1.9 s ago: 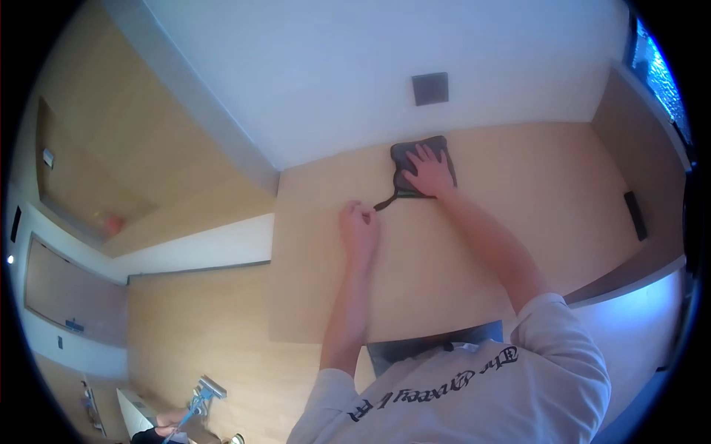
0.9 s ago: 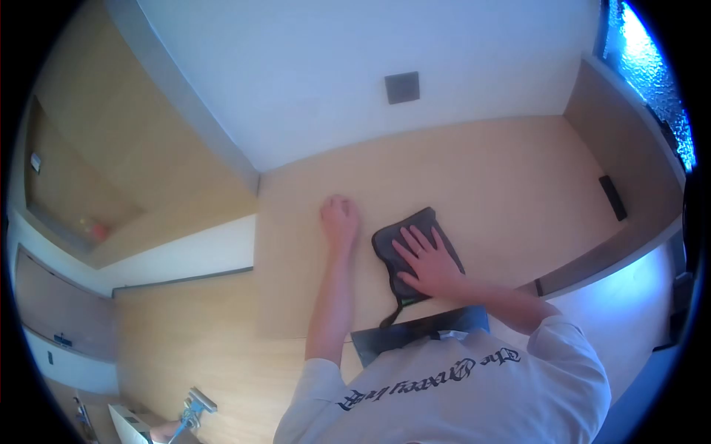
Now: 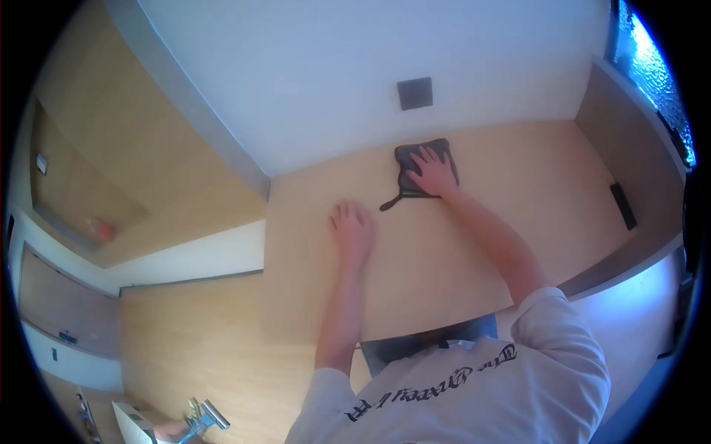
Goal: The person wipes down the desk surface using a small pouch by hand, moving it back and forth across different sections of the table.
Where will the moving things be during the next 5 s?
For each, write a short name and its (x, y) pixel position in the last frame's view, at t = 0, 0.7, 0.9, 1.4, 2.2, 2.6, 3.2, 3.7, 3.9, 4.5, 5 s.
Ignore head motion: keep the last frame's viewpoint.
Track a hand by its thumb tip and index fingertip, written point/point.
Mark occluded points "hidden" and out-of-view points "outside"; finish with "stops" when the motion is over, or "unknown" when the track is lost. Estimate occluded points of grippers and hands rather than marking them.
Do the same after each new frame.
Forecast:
dark gray square cloth pouch with loop: (425, 169) (427, 192) (426, 250) (415, 245) (387, 166) (396, 208) (398, 241) (379, 188) (373, 171) (405, 261) (400, 242)
right hand: (409, 173)/(414, 153) (412, 197)/(420, 174) (410, 264)/(412, 234) (400, 264)/(394, 233) (371, 172)/(378, 152) (380, 220)/(384, 193) (379, 262)/(373, 230) unknown

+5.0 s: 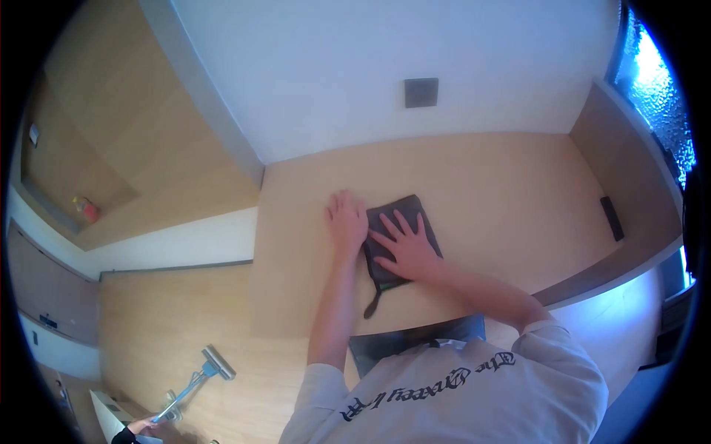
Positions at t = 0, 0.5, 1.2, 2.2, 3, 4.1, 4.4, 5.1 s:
dark gray square cloth pouch with loop: (400, 241) (373, 179) (384, 193) (406, 193) (405, 187) (424, 180) (422, 164) (440, 257)
right hand: (377, 262)/(372, 231) (352, 189)/(354, 167) (366, 201)/(367, 178) (387, 201)/(388, 178) (392, 192)/(393, 172) (405, 188)/(406, 164) (401, 170)/(405, 149) (424, 274)/(421, 242)

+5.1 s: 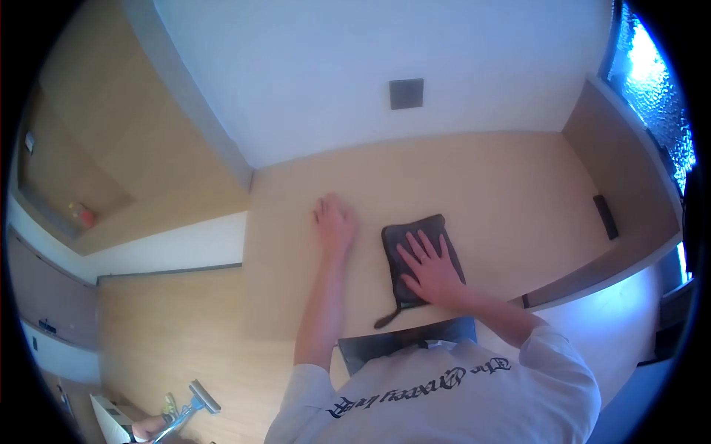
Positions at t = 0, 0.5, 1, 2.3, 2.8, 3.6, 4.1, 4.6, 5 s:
dark gray square cloth pouch with loop: (421, 261) (428, 214) (411, 162) (397, 210) (385, 171) (400, 287) (386, 241) (365, 181) (365, 174)
right hand: (405, 277)/(402, 246) (410, 229)/(407, 200) (395, 170)/(393, 149) (379, 224)/(377, 196) (366, 177)/(370, 156) (381, 310)/(371, 280) (361, 261)/(358, 229) (341, 190)/(346, 166) (347, 176)/(351, 159)

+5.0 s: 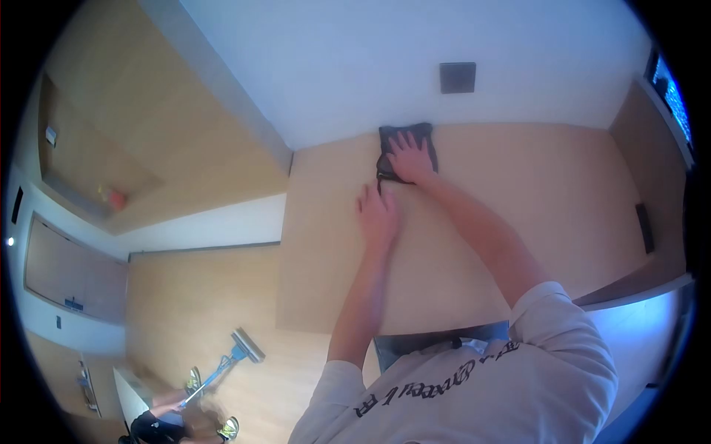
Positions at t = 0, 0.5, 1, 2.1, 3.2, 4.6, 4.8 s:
dark gray square cloth pouch with loop: (407, 153) (420, 209) (428, 275) (413, 152) (442, 231) (445, 230) (455, 253)
right hand: (389, 155)/(392, 138) (399, 221)/(402, 193) (406, 298)/(403, 267) (397, 156)/(398, 138) (424, 249)/(419, 218) (429, 241)/(428, 212) (439, 268)/(434, 238)

